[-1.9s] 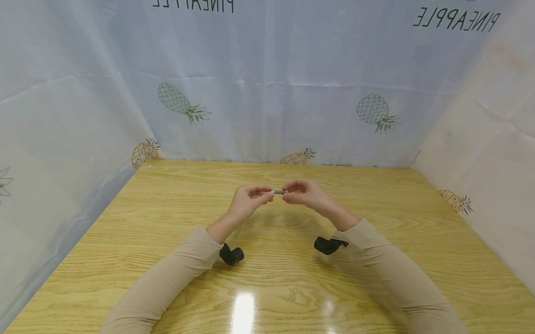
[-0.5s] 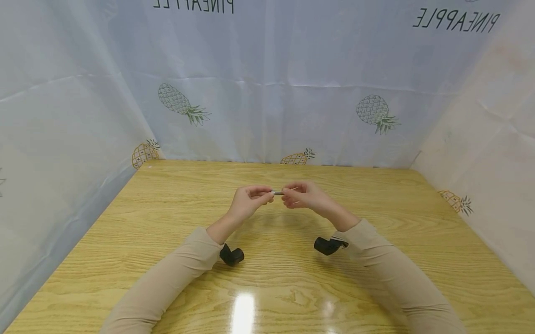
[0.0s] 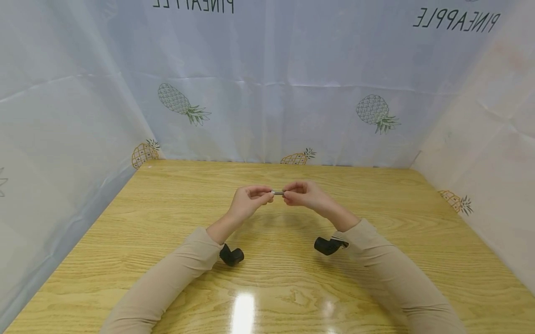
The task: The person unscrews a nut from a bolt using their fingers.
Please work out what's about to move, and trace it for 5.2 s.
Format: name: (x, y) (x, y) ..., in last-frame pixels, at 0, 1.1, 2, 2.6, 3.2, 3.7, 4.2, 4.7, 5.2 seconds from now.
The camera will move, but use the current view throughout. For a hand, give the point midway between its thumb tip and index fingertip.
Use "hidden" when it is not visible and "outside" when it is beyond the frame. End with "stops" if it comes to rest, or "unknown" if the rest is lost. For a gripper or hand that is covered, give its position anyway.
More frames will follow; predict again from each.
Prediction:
silver metal bolt: (278, 193) (278, 193) (274, 194) (272, 198) (270, 202) (268, 206) (267, 208) stops
small silver hex nut: (286, 193) (287, 193) (291, 194) (295, 195) (296, 197) (297, 199) (297, 201) (297, 204) (298, 207)
left hand: (272, 193) (271, 193) (268, 194) (265, 197) (264, 202) (262, 205) (262, 208) stops
right hand: (283, 195) (285, 195) (289, 195) (294, 196) (296, 197) (296, 200) (296, 203) (296, 205) (297, 210)

